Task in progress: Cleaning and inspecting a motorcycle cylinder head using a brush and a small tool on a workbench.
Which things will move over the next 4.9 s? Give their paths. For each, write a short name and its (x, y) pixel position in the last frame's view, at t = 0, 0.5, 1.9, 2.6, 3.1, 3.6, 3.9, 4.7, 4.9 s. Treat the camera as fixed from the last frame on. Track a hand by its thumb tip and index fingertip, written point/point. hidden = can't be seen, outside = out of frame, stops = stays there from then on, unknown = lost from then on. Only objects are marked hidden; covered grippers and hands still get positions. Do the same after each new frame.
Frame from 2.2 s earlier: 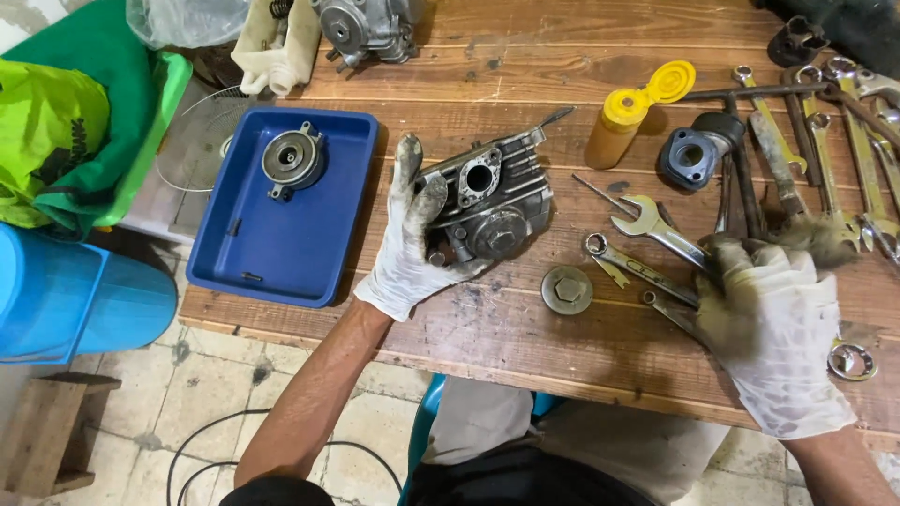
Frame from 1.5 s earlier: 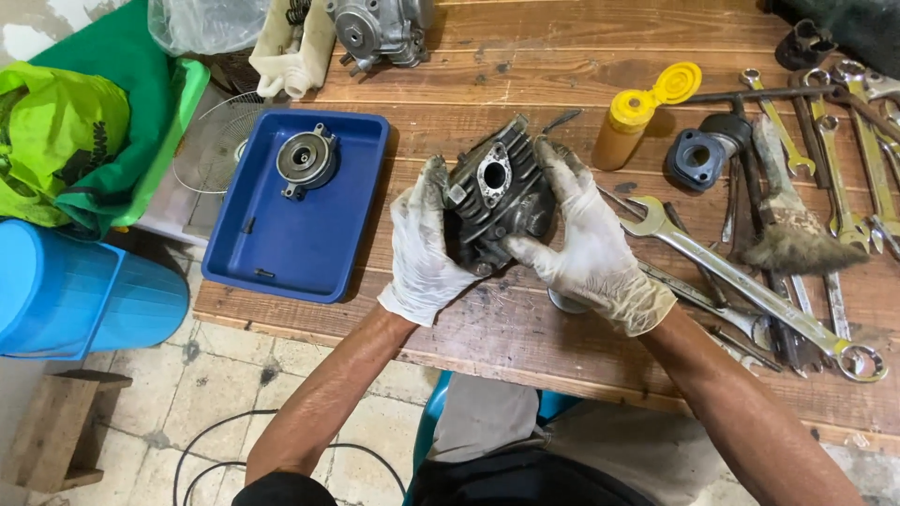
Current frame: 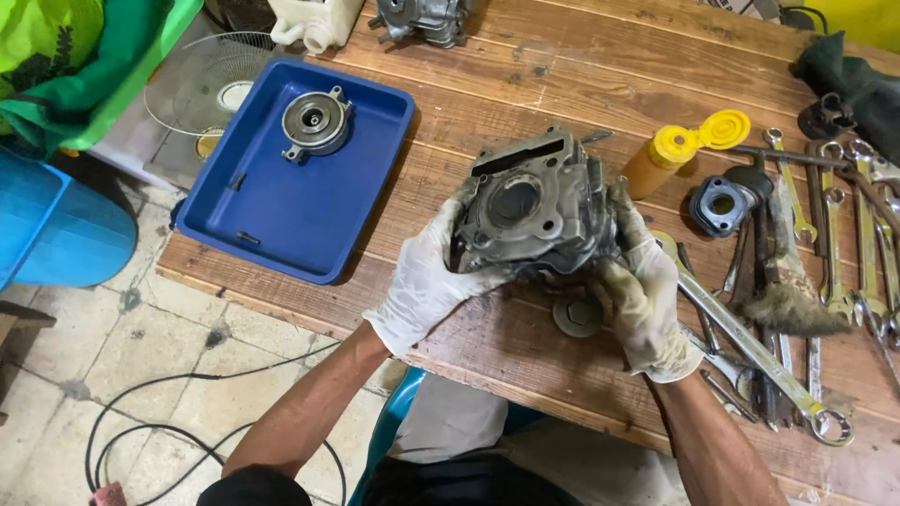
finned metal cylinder head: (534, 211) (516, 222) (500, 217) (519, 172) (534, 178) (532, 174) (535, 174) (503, 145) (502, 145)
left hand: (511, 274)/(475, 180) (509, 291)/(453, 163) (489, 264)/(459, 157) (517, 136)/(492, 114) (537, 136)/(499, 114) (517, 169)/(477, 88) (523, 219)/(467, 73) (486, 146)/(460, 84) (484, 144)/(449, 86)
right hand: (589, 263)/(608, 181) (559, 274)/(598, 174) (511, 284)/(543, 175) (548, 153)/(562, 114) (580, 157)/(583, 118) (583, 155)/(584, 118) (600, 166)/(584, 118) (569, 168)/(564, 119) (548, 187)/(561, 126)

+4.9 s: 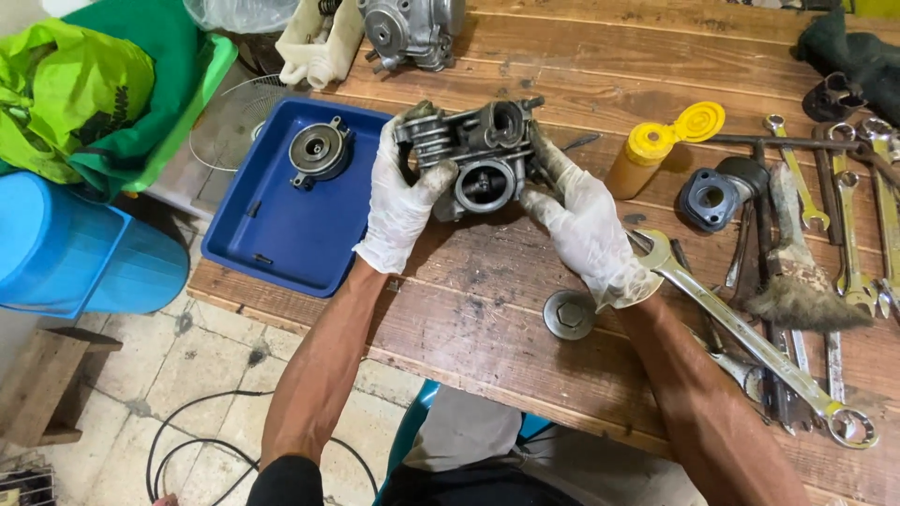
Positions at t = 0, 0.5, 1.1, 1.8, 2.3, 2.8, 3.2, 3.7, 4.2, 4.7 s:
finned metal cylinder head: (471, 157) (461, 214) (472, 214) (469, 212) (454, 216) (389, 198) (445, 211) (462, 216) stops
dark flanged intake pipe: (719, 193) (719, 193) (719, 193) (719, 193) (716, 206) (320, 245) (285, 212) (314, 230) stops
left hand: (452, 158)/(418, 108) (458, 233)/(408, 181) (499, 262)/(404, 179) (501, 267)/(422, 176) (465, 272)/(402, 174) (312, 281)/(330, 254) (387, 272)/(367, 208) (462, 273)/(405, 177) (479, 254)/(416, 182) (472, 252)/(416, 180)
right hand: (518, 193)/(528, 134) (507, 209)/(509, 171) (540, 204)/(534, 174) (617, 205)/(627, 170) (684, 214)/(723, 192) (320, 296)/(306, 226) (281, 241)/(283, 243) (542, 305)/(535, 296) (536, 351)/(559, 286) (549, 334)/(579, 281)

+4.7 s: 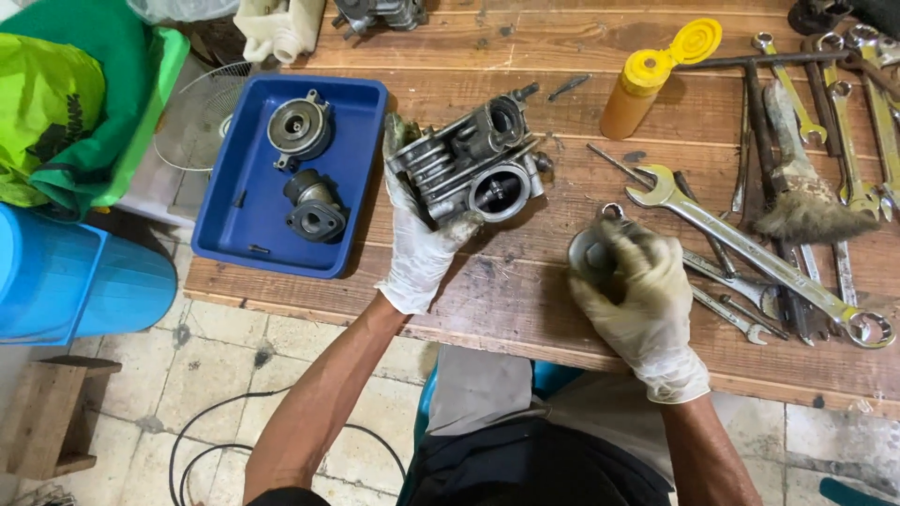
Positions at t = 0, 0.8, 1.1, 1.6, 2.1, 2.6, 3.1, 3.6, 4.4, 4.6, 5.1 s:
round metal cap with hex head: (595, 254) (512, 198) (511, 200) (510, 197) (513, 198) (515, 198) (514, 198) (517, 199) (520, 197) (516, 198) (527, 197)
left hand: (489, 206)/(420, 138) (499, 207)/(426, 135) (507, 206)/(433, 132) (508, 215)/(434, 136) (510, 221)/(435, 137) (510, 226)/(435, 138) (511, 229)/(435, 138) (514, 233)/(433, 137) (494, 229)/(398, 137) (494, 228)/(397, 135) (504, 239)/(407, 142)
right hand: (573, 281)/(600, 222) (498, 219)/(506, 166) (501, 224)/(509, 173) (500, 218)/(509, 160) (511, 222)/(526, 160) (497, 212)/(514, 154) (509, 231)/(520, 161) (499, 212)/(521, 150) (501, 220)/(527, 157) (509, 219)/(512, 162) (516, 208)/(526, 160)

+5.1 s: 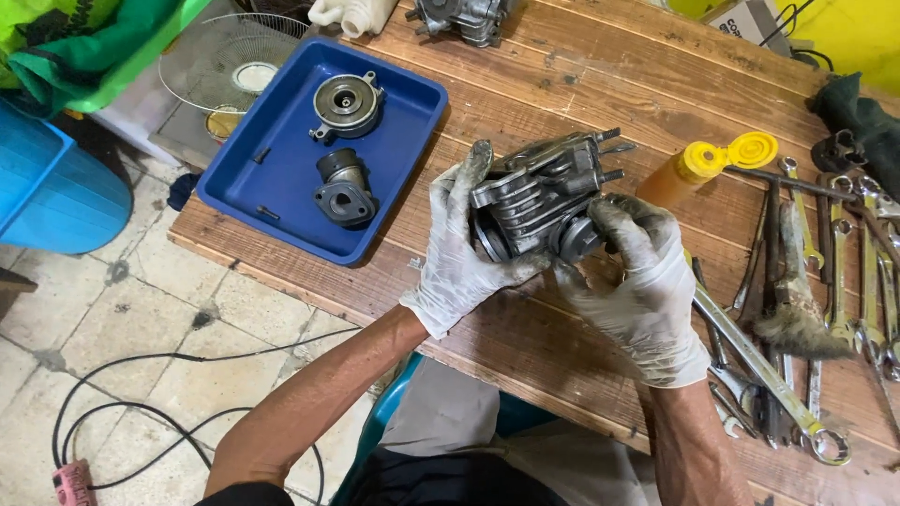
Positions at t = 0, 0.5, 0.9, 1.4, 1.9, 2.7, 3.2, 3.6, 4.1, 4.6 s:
right hand: (564, 245)/(595, 203) (552, 251)/(598, 197) (551, 252)/(601, 193) (557, 255)/(600, 196) (562, 253)/(601, 197) (567, 259)/(599, 199) (567, 256)/(602, 196) (577, 262)/(609, 199) (573, 262)/(597, 200) (565, 263)/(584, 202)

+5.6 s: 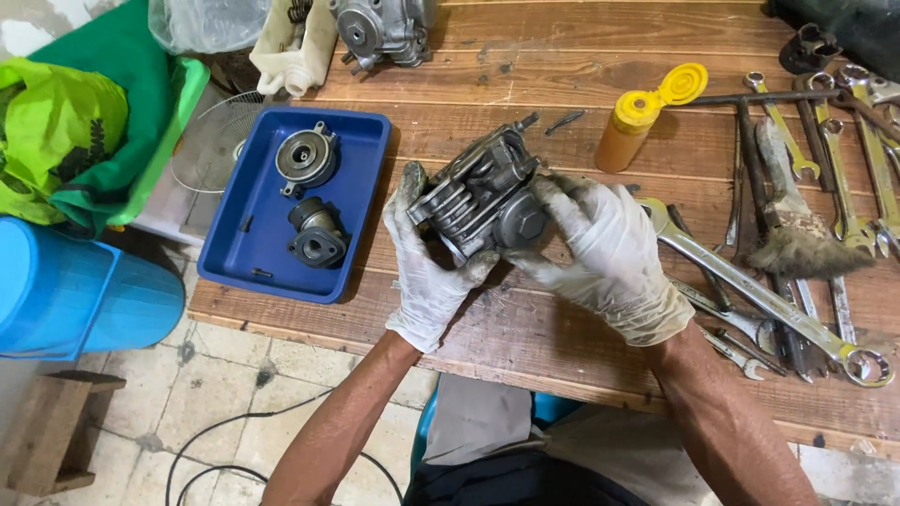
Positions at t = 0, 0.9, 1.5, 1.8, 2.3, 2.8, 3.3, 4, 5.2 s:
finned metal cylinder head: (482, 197) (489, 199) (503, 210) (503, 210) (502, 208) (496, 218) (547, 204) (593, 201) (565, 209)
round metal cap with hex head: (522, 222) (527, 224) (553, 246) (555, 247) (556, 246) (540, 257) (559, 247) (558, 244) (556, 239)
left hand: (502, 257)/(408, 175) (505, 259)/(412, 177) (532, 286)/(442, 197) (530, 284)/(441, 202) (529, 285)/(445, 196) (538, 289)/(452, 209) (569, 268)/(483, 180) (579, 223)/(570, 156) (539, 177)/(549, 155)
right hand: (525, 254)/(533, 184) (517, 245)/(538, 183) (533, 273)/(547, 215) (536, 278)/(569, 219) (553, 272)/(578, 215) (528, 285)/(554, 228) (539, 276)/(586, 226) (534, 269)/(584, 227) (537, 268)/(582, 216)

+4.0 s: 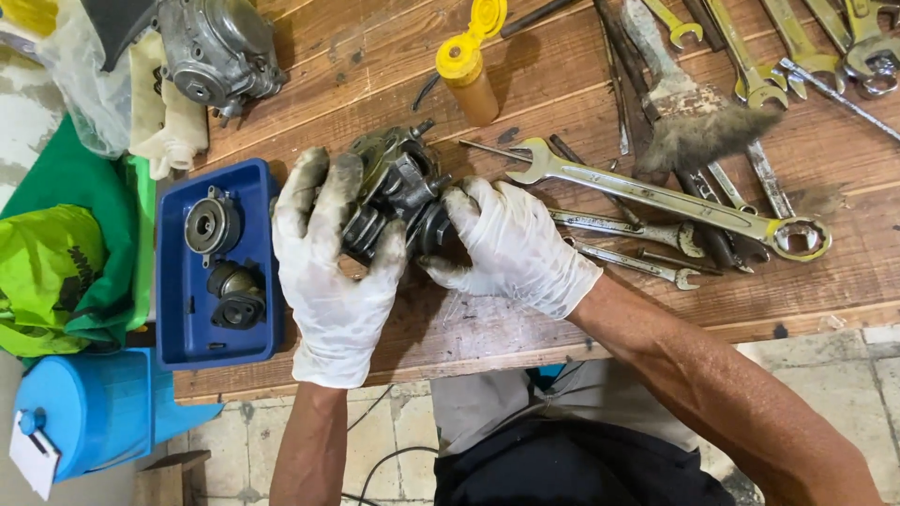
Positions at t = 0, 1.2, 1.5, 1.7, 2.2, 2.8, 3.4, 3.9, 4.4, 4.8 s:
finned metal cylinder head: (394, 197) (392, 206) (385, 205) (385, 207) (385, 205) (387, 202) (375, 208) (358, 199) (342, 171) (335, 165)
round metal cap with hex head: (436, 229) (425, 228) (419, 226) (419, 230) (421, 231) (423, 229) (410, 227) (381, 225) (365, 184) (347, 173)
left hand: (394, 223)/(339, 165) (351, 187)/(341, 164) (344, 186)/(335, 162) (346, 186)/(333, 163) (348, 189)/(333, 168) (353, 189)/(339, 172) (336, 181)/(324, 163) (333, 153)/(319, 131) (290, 116)/(291, 90) (271, 111)/(276, 101)
right hand: (424, 263)/(454, 203) (421, 262)/(440, 196) (423, 256)/(435, 194) (422, 261)/(430, 191) (416, 258)/(421, 192) (423, 260)/(436, 194) (414, 260)/(420, 192) (422, 258)/(410, 198) (416, 224)/(422, 161) (401, 193)/(390, 160)

